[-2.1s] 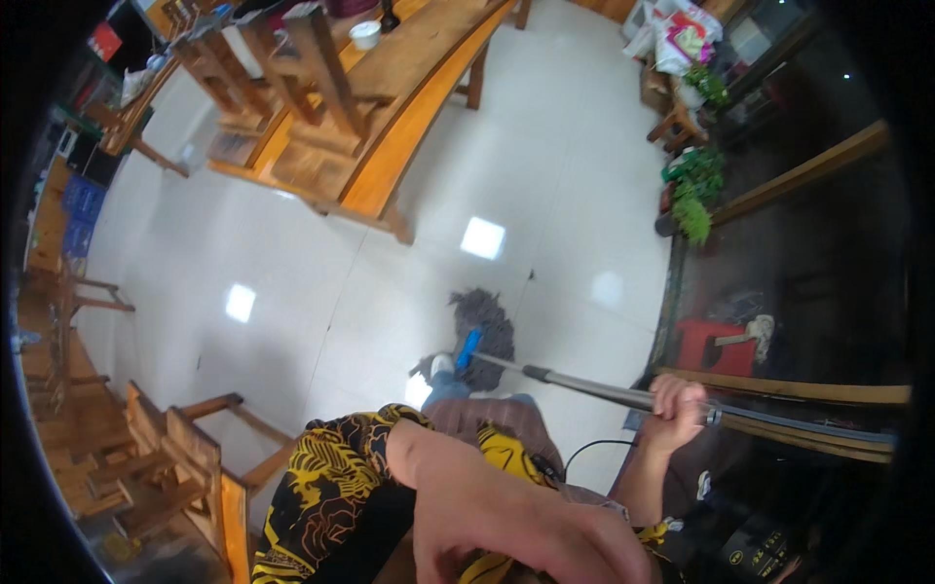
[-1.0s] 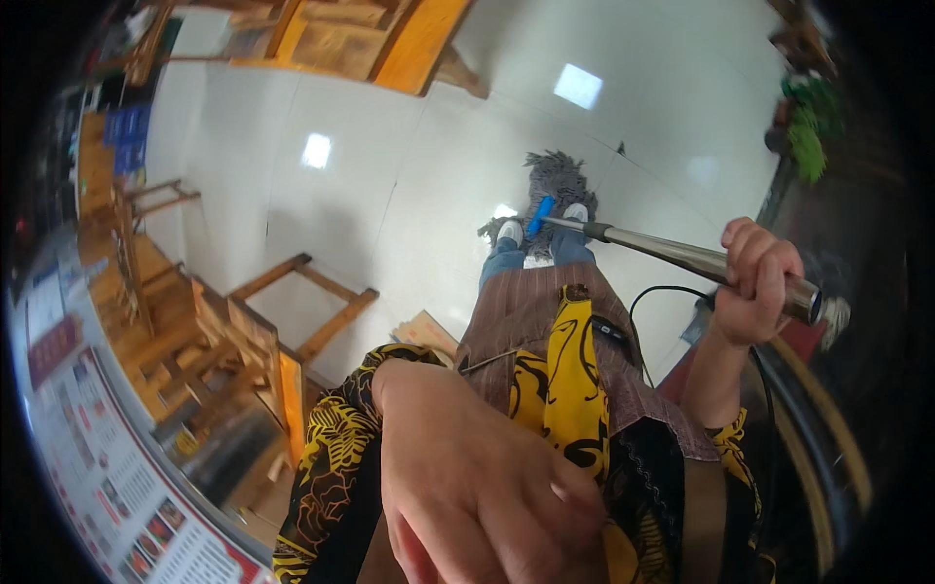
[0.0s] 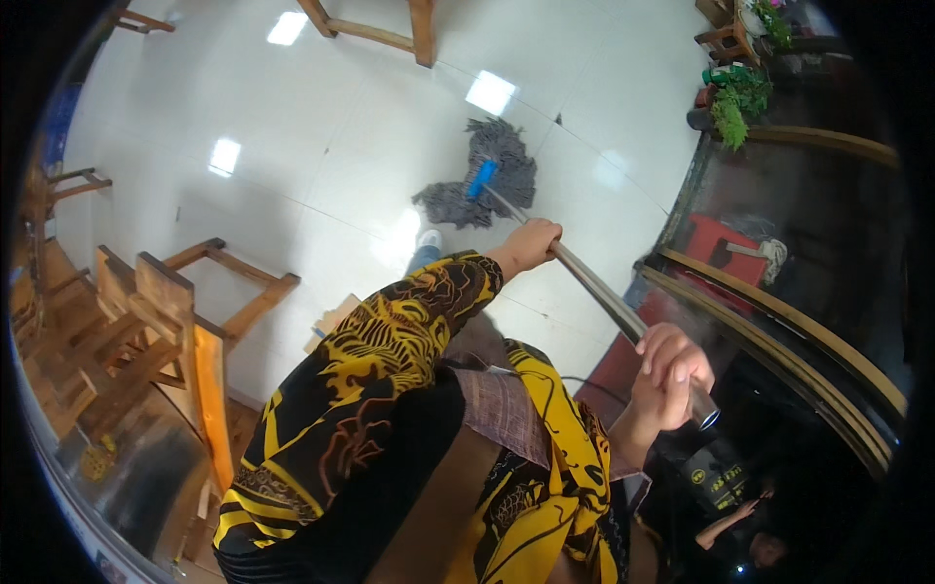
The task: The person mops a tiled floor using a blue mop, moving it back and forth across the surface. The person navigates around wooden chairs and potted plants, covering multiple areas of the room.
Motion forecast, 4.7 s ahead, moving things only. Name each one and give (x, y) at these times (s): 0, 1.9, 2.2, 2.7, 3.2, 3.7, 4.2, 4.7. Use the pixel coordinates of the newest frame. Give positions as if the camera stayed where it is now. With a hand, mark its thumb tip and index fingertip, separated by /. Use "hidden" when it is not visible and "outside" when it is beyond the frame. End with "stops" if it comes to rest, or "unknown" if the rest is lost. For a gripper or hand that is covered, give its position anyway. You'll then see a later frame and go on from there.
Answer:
mop with blue clamp, grey strings and metal handle: (523, 219) (478, 274) (245, 295) (230, 282) (294, 206) (393, 78) (523, 118) (643, 213)
left hand: (559, 256)/(558, 245) (594, 333)/(579, 315) (450, 270)/(429, 250) (312, 222)/(301, 220) (325, 189)/(325, 200) (416, 101)/(407, 110) (530, 172)/(528, 169) (619, 256)/(619, 254)

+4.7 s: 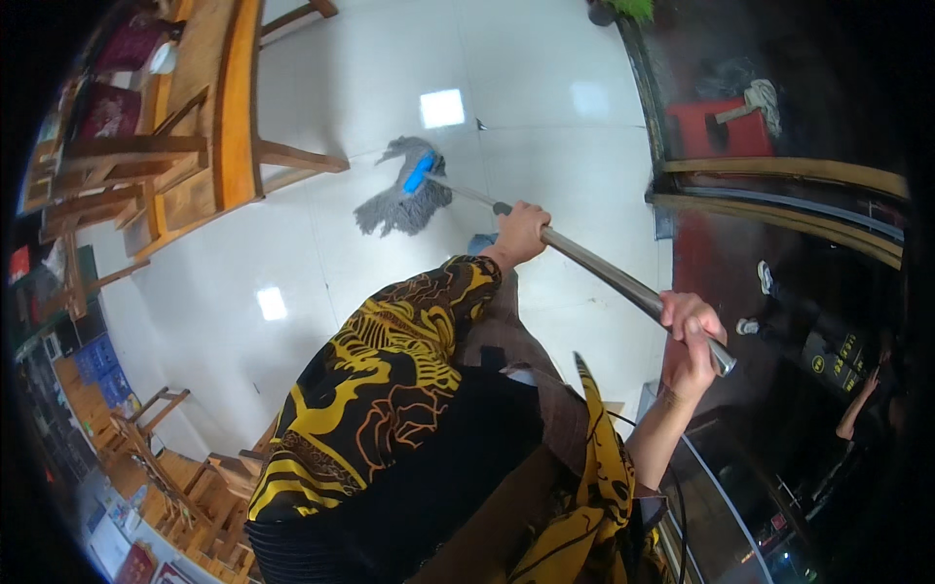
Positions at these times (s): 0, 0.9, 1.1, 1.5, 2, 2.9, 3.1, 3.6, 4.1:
mop with blue clamp, grey strings and metal handle: (501, 209) (611, 156) (573, 144) (595, 201) (667, 274) (690, 189) (690, 217) (675, 289) (647, 355)
left hand: (544, 232)/(544, 228) (626, 219)/(622, 217) (584, 195)/(583, 186) (591, 245)/(593, 243) (657, 326)/(653, 324) (652, 226)/(654, 226) (650, 255)/(651, 251) (634, 322)/(634, 319) (608, 383)/(606, 380)
right hand: (692, 322)/(684, 338) (822, 355)/(812, 353) (760, 259)/(746, 269) (734, 344)/(721, 356) (747, 454)/(731, 457) (720, 318)/(707, 330) (718, 357)/(703, 365) (684, 444)/(669, 450) (633, 511)/(621, 512)

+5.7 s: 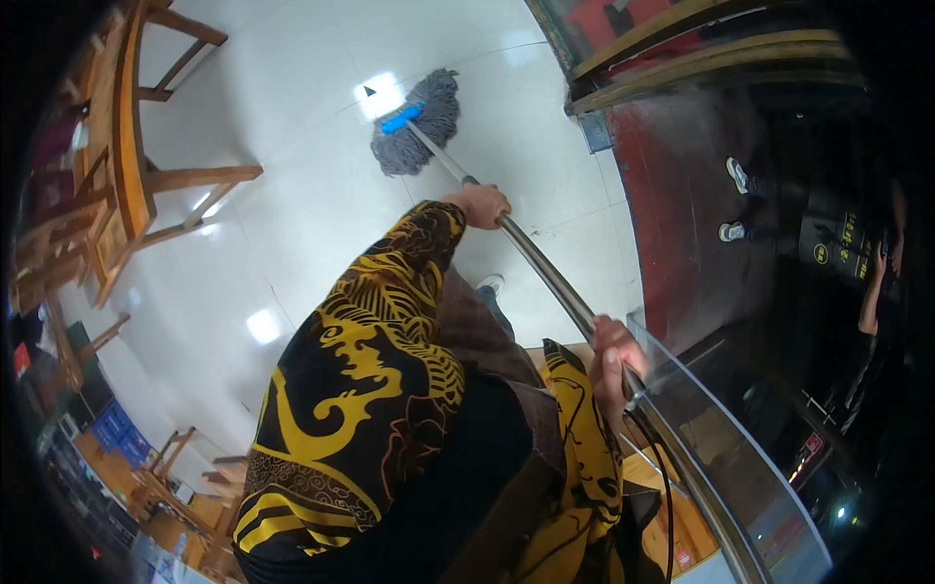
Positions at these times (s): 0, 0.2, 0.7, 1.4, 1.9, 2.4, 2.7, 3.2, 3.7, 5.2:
mop with blue clamp, grey strings and metal handle: (467, 181) (517, 254) (463, 335) (270, 420) (258, 340) (235, 205) (308, 136) (478, 210) (434, 300) (278, 310)
left hand: (494, 221)/(494, 215) (548, 283)/(540, 278) (552, 323)/(543, 316) (327, 334)/(319, 330) (290, 305)/(292, 313) (320, 170)/(316, 178) (402, 135)/(397, 137) (549, 227)/(544, 221) (539, 255)/(527, 251) (346, 260)/(341, 258)
right hand: (609, 350)/(606, 362) (653, 425)/(648, 428) (650, 553)/(663, 528) (279, 513)/(290, 491) (205, 348)/(221, 345) (226, 159)/(256, 167) (413, 139)/(437, 172) (696, 352)/(685, 369) (735, 515)/(746, 481) (331, 347)/(358, 354)

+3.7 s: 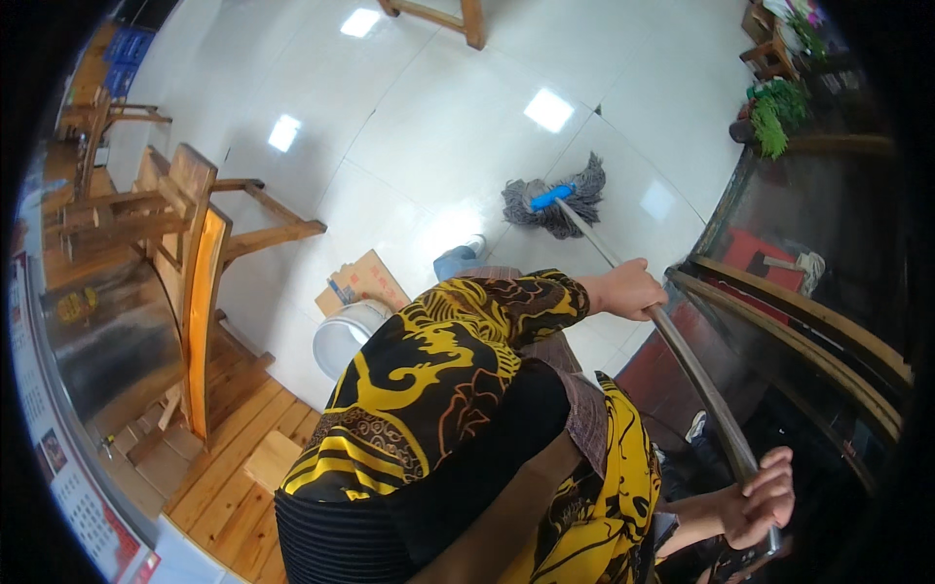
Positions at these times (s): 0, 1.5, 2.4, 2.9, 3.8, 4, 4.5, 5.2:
mop with blue clamp, grey strings and metal handle: (612, 260) (472, 120) (676, 283) (680, 182) (736, 265) (724, 293) (673, 359) (680, 377)
left hand: (647, 316)/(645, 306) (515, 165)/(513, 160) (660, 312)/(653, 303) (642, 186)/(643, 181) (693, 299)/(693, 299) (679, 324)/(676, 325) (621, 386)/(618, 384) (642, 415)/(645, 408)
right hand: (766, 512)/(752, 513) (628, 196)/(624, 222) (717, 502)/(708, 496) (757, 271)/(755, 279) (757, 402)/(743, 406) (728, 438)/(713, 439) (640, 522)/(625, 520) outside

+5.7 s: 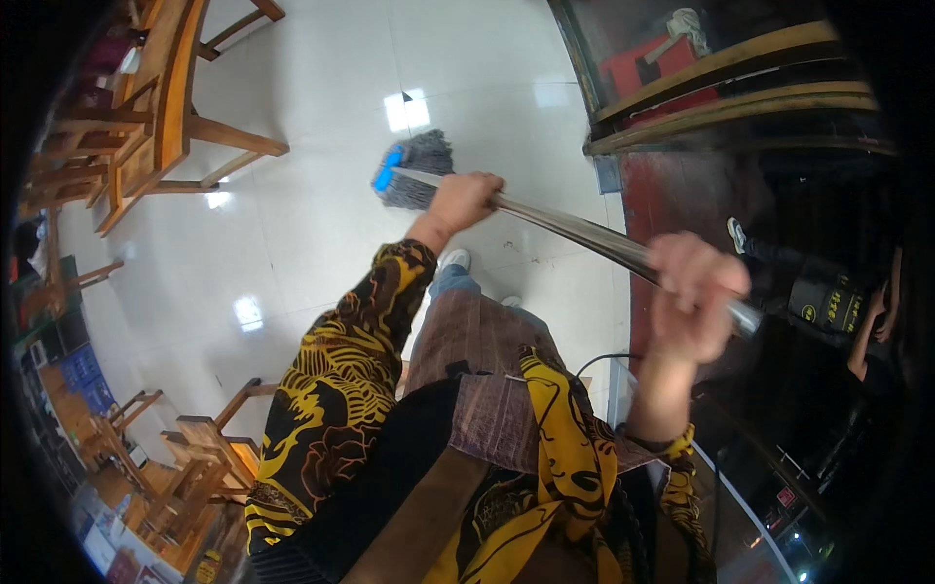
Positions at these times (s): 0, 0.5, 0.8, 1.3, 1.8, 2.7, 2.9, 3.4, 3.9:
mop with blue clamp, grey strings and metal handle: (441, 182) (518, 227) (581, 284) (545, 376) (298, 422) (356, 348) (445, 353) (572, 378) (459, 471)
left hand: (491, 206)/(495, 191) (542, 256)/(538, 251) (606, 303)/(601, 299) (620, 358)/(612, 353) (374, 351)/(372, 345) (408, 324)/(405, 321) (496, 333)/(492, 327) (618, 355)/(613, 350) (514, 416)/(511, 408)
right hand: (718, 295)/(697, 302) (683, 354)/(677, 365) (729, 417)/(719, 425) (755, 569)/(760, 547) outside (495, 406)/(501, 412) (624, 426)/(625, 425) (726, 493)/(730, 482) (646, 577)/(653, 558)

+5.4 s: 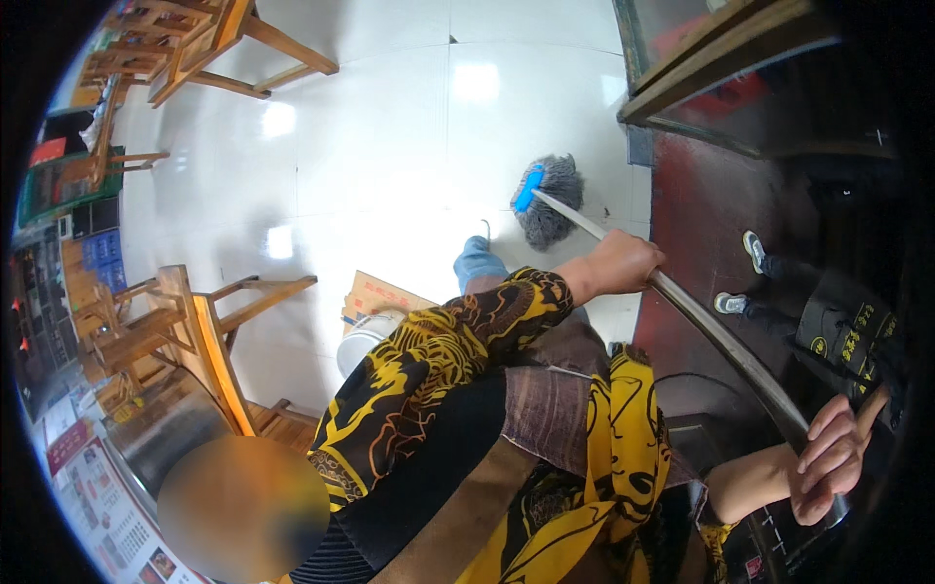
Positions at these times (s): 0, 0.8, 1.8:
mop with blue clamp, grey strings and metal handle: (600, 234) (406, 166) (671, 225)
left hand: (648, 280)/(650, 269) (425, 179)/(423, 176) (652, 274)/(654, 271)
right hand: (816, 500)/(813, 489) (460, 163)/(459, 172) (759, 409)/(743, 417)

